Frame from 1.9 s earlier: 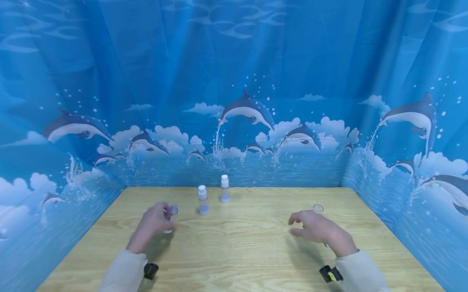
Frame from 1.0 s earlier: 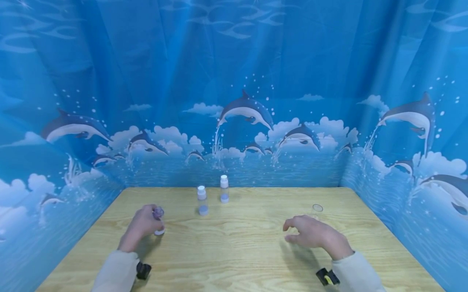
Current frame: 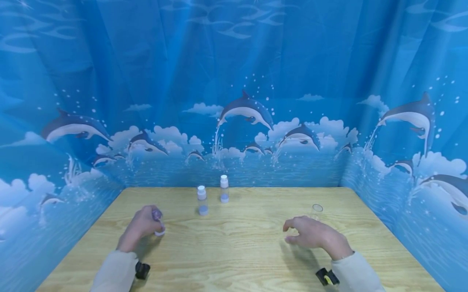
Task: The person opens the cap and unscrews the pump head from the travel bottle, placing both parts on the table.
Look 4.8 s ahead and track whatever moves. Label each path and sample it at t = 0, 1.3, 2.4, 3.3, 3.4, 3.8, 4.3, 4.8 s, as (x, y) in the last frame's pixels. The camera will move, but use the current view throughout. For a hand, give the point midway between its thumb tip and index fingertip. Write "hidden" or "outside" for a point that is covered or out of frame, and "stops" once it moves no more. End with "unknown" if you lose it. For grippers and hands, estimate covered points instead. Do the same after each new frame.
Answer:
clear bottle body with lilac base: (203, 204) (203, 204) (204, 207) (215, 216) (215, 219) (217, 226) (221, 234) (224, 243)
clear plastic cap: (201, 191) (201, 191) (203, 192) (225, 202) (226, 204) (231, 213) (237, 226) (242, 232)
white pump head: (202, 193) (202, 193) (203, 195) (223, 205) (224, 208) (228, 216) (234, 227) (239, 234)
left hand: (160, 223) (196, 208) (205, 210) (214, 224) (215, 226) (217, 235) (222, 244) (226, 250)
right hand: (284, 237) (276, 240) (276, 240) (275, 240) (275, 240) (272, 240) (266, 237) (255, 232)

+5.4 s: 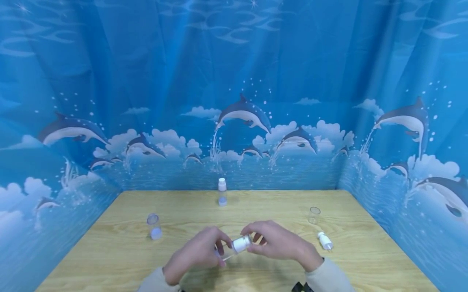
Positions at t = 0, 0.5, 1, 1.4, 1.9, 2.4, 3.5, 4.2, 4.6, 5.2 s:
clear bottle body with lilac base: (226, 251) (229, 254) (229, 256) (229, 255) (227, 252) (227, 252) (218, 244) stops
clear plastic cap: (244, 243) (246, 245) (247, 247) (246, 247) (246, 245) (246, 244) (254, 239) (264, 227) (267, 217) (274, 215)
white pump head: (241, 244) (243, 247) (244, 248) (243, 248) (241, 246) (240, 246) (232, 238) stops
left hand: (228, 259) (231, 262) (231, 263) (231, 263) (229, 260) (228, 259) (218, 252) stops
right hand: (242, 244) (240, 250) (240, 252) (238, 251) (238, 247) (239, 245) (252, 238) (261, 229) (265, 219) (272, 216)

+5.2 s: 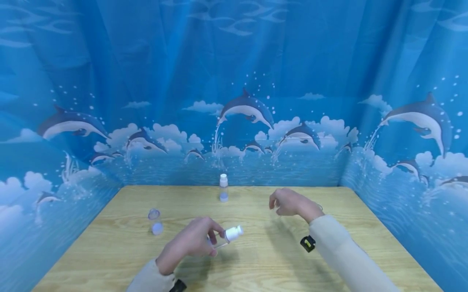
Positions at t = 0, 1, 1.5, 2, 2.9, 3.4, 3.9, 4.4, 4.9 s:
clear bottle body with lilac base: (220, 239) (221, 240) (220, 240) (220, 241) (221, 241) (221, 242) (221, 242) (222, 244) (227, 249)
white pump head: (233, 233) (234, 234) (234, 234) (234, 234) (234, 234) (235, 235) (235, 236) (237, 237) (241, 243)
left hand: (220, 248) (221, 249) (221, 249) (221, 249) (221, 250) (221, 250) (221, 251) (223, 252) (227, 256)
right hand: (274, 213) (279, 211) (279, 212) (279, 213) (279, 214) (276, 212) (263, 210) (247, 225) (242, 236)

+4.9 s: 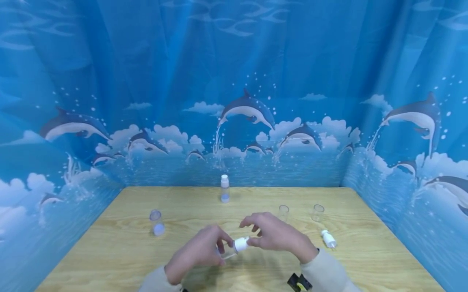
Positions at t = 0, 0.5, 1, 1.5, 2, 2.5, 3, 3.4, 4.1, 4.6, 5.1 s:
right hand: (242, 237) (243, 249) (241, 254) (241, 254) (241, 255) (241, 253) (238, 250) (237, 249) (237, 246) (236, 237) (236, 242)

